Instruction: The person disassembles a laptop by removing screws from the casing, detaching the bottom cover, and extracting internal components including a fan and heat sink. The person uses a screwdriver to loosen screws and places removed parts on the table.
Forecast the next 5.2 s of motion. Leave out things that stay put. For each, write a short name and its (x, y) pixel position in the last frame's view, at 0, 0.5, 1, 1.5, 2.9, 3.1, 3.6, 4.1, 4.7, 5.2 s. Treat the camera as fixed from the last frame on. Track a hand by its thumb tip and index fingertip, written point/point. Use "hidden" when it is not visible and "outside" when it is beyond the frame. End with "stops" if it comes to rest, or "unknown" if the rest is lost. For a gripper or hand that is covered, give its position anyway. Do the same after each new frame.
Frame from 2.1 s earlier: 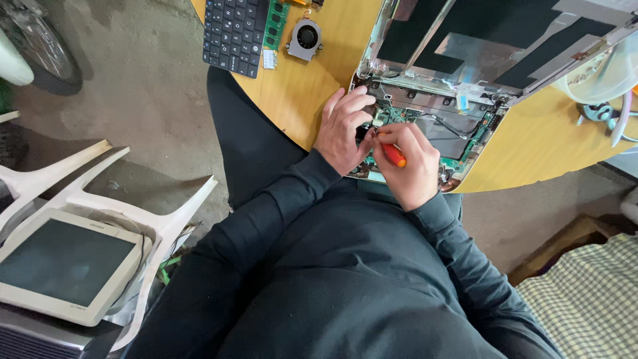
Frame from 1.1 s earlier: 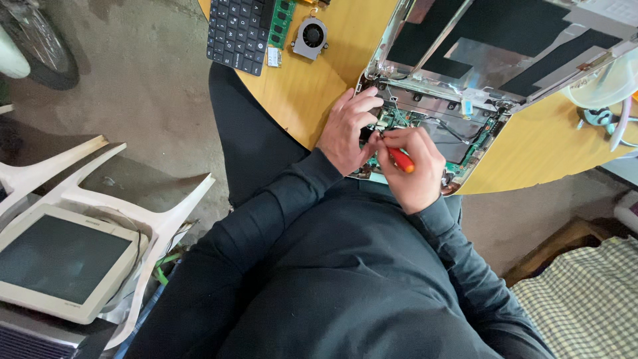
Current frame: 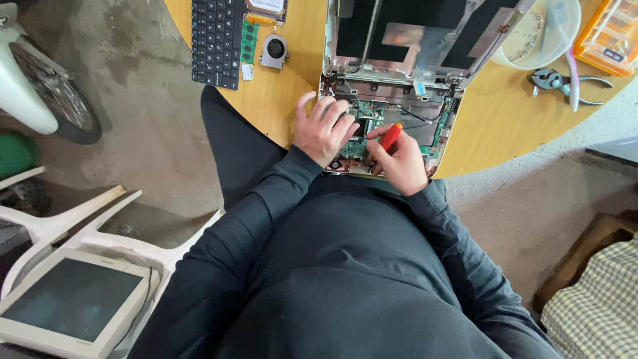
red and orange screwdriver: (390, 138) (389, 139) (381, 141) (381, 141) (378, 141) (379, 141) (380, 141) (381, 142) (418, 136) (430, 143)
black cable with white connector: hidden hidden (320, 132) (308, 114) hidden (334, 113) (321, 97) (316, 86) (325, 111) (325, 111)
left hand: (358, 120)/(348, 121) (346, 119)/(339, 124) (306, 123)/(306, 127) (291, 103)/(284, 107) (343, 103)/(332, 107) (335, 104)/(328, 108) (310, 87)/(309, 85) (309, 79)/(306, 81) (323, 103)/(321, 103) (355, 104)/(362, 104)
right hand: (370, 144)/(368, 136) (369, 146)/(367, 139) (366, 148)/(363, 140) (364, 150)/(361, 141) (362, 150)/(358, 136) (361, 150)/(359, 137) (363, 151)/(361, 139) (364, 150)/(360, 137) (396, 141)/(395, 135) (408, 146)/(408, 141)

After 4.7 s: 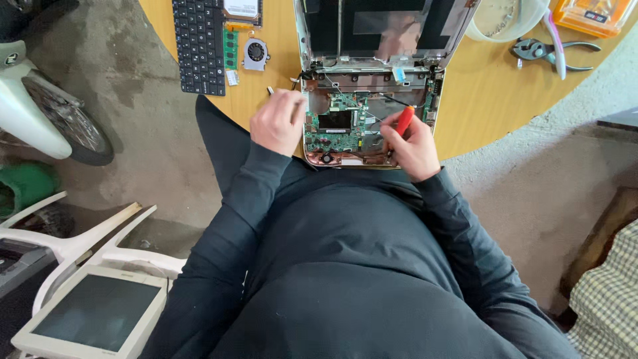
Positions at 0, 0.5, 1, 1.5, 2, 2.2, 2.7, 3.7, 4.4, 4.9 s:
red and orange screwdriver: (403, 122) (416, 128) (420, 128) (419, 128) (416, 128) (416, 129) stops
thin white wire: hidden hidden hidden (318, 90) (291, 88) (291, 90) (310, 88) hidden (305, 78) (303, 76)
left hand: (306, 100)/(303, 100) (338, 97)/(345, 96) (347, 100)/(345, 100) (310, 103)/(310, 94) (272, 91)/(273, 90) (268, 87)/(267, 88) (286, 100)/(295, 93) (313, 79)/(312, 86) (298, 72)/(290, 77) (297, 68)/(293, 70)
right hand: (382, 129)/(381, 123) (395, 133)/(395, 128) (399, 133)/(399, 126) (397, 134)/(398, 127) (396, 134)/(396, 127) (394, 134)/(395, 127) (394, 135)/(393, 128) (391, 134)/(390, 132) stops

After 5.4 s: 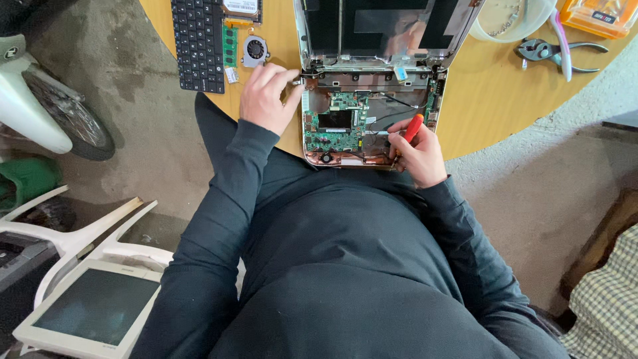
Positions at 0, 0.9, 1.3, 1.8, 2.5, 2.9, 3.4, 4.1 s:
red and orange screwdriver: (412, 129) (462, 132) (444, 132) (433, 127) (396, 124) (388, 118) stops
left hand: (299, 83)/(295, 73) (366, 117)/(367, 112) (396, 98)/(392, 101) (349, 112)/(360, 99) (352, 107)/(356, 100) (355, 107)/(359, 99) (366, 107)/(360, 97) (366, 107)/(360, 97)
right hand: (392, 135)/(391, 133) (455, 122)/(446, 123) (426, 129)/(423, 132) (410, 131)/(408, 129) (381, 124)/(388, 122) (380, 119)/(377, 108) (378, 114)/(376, 109) (375, 112)/(374, 104)

